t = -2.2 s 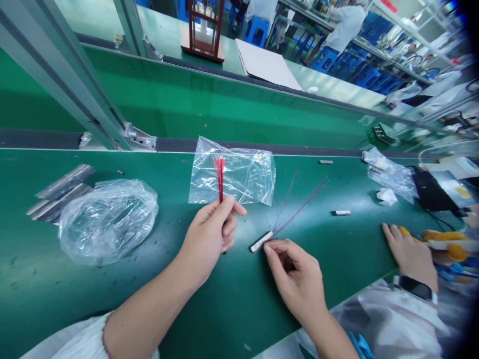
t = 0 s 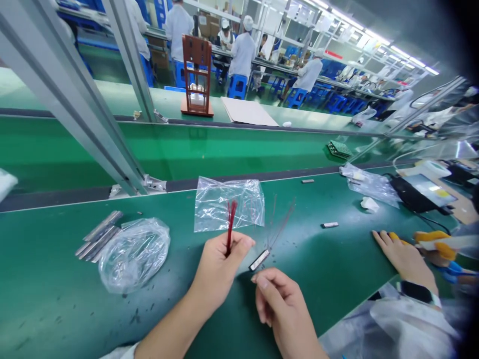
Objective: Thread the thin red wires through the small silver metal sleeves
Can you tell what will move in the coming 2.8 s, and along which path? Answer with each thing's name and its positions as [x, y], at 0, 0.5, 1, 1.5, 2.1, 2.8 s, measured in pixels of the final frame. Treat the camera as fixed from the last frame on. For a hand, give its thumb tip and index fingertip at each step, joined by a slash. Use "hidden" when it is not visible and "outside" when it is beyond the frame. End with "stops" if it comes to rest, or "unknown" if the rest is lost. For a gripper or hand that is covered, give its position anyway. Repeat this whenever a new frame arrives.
bundle of thin red wires: [230, 236] [236, 238] [249, 247] [242, 237] [215, 224] [216, 224]
left hand: [252, 236]/[252, 251] [256, 240]/[254, 255] [264, 255]/[260, 272] [252, 239]/[258, 251] [226, 220]/[234, 235] [227, 219]/[235, 235]
right hand: [258, 274]/[249, 286] [257, 276]/[251, 288] [258, 277]/[257, 287] [267, 274]/[264, 282] [267, 265]/[262, 269] [264, 268]/[258, 268]

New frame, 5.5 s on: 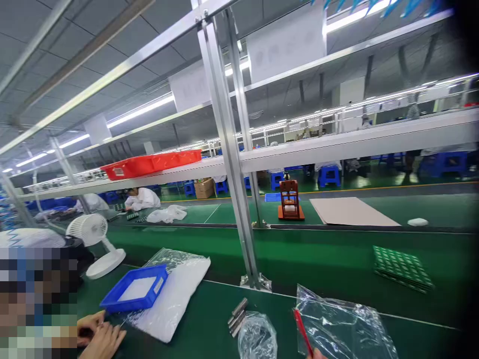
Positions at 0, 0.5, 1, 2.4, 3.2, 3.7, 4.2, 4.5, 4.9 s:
bundle of thin red wires: hidden hidden [325, 358] [308, 341] outside outside outside outside [316, 349]

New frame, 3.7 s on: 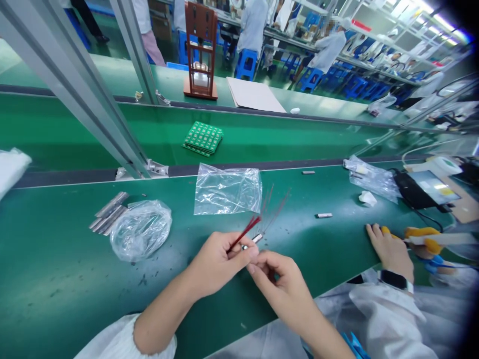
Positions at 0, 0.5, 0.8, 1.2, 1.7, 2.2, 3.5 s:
bundle of thin red wires: [239, 239] [251, 247] [245, 236] [205, 213] [203, 213] [203, 213] [215, 224]
left hand: [255, 247]/[258, 254] [262, 258]/[257, 270] [256, 245]/[250, 259] [221, 208]/[223, 221] [217, 208]/[220, 220] [217, 206]/[219, 220] [224, 208]/[232, 224]
right hand: [249, 263]/[248, 275] [270, 252]/[263, 261] [273, 253]/[270, 260] [260, 248]/[255, 254] [259, 249]/[253, 254] [256, 250]/[252, 255] [230, 266]/[228, 272]

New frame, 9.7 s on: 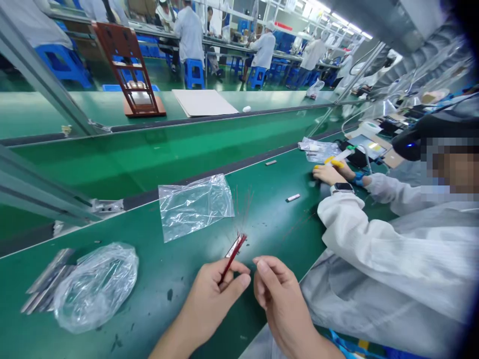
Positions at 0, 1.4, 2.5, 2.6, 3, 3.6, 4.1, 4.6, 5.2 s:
bundle of thin red wires: [229, 263] [229, 255] [213, 276] [201, 269] [170, 250] [173, 236] stops
left hand: [247, 273]/[246, 283] [236, 261]/[245, 284] [222, 266]/[242, 276] [210, 252]/[227, 259] [173, 231]/[184, 230] [178, 224]/[195, 227] stops
right hand: [258, 259]/[250, 266] [258, 262]/[258, 269] [257, 262]/[256, 270] [257, 255]/[259, 263] [263, 177]/[264, 186] [245, 257]/[244, 264] [238, 254]/[237, 262] [236, 255]/[234, 262] [240, 269]/[243, 271]

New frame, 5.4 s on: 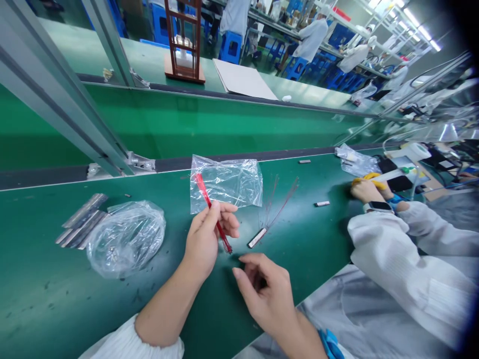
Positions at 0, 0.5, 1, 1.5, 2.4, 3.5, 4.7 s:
bundle of thin red wires: [213, 212] [215, 214] [164, 199] [217, 218] [211, 220] hidden [235, 236]
left hand: [222, 198]/[237, 209] [222, 199]/[237, 210] [160, 184]/[182, 190] [227, 218]/[236, 228] [232, 221]/[233, 234] unknown
right hand: [238, 270]/[239, 267] [237, 259]/[232, 265] [276, 291]/[272, 304] [248, 261]/[242, 272] [230, 248]/[229, 258] [281, 285]/[271, 295] [249, 263]/[245, 274]

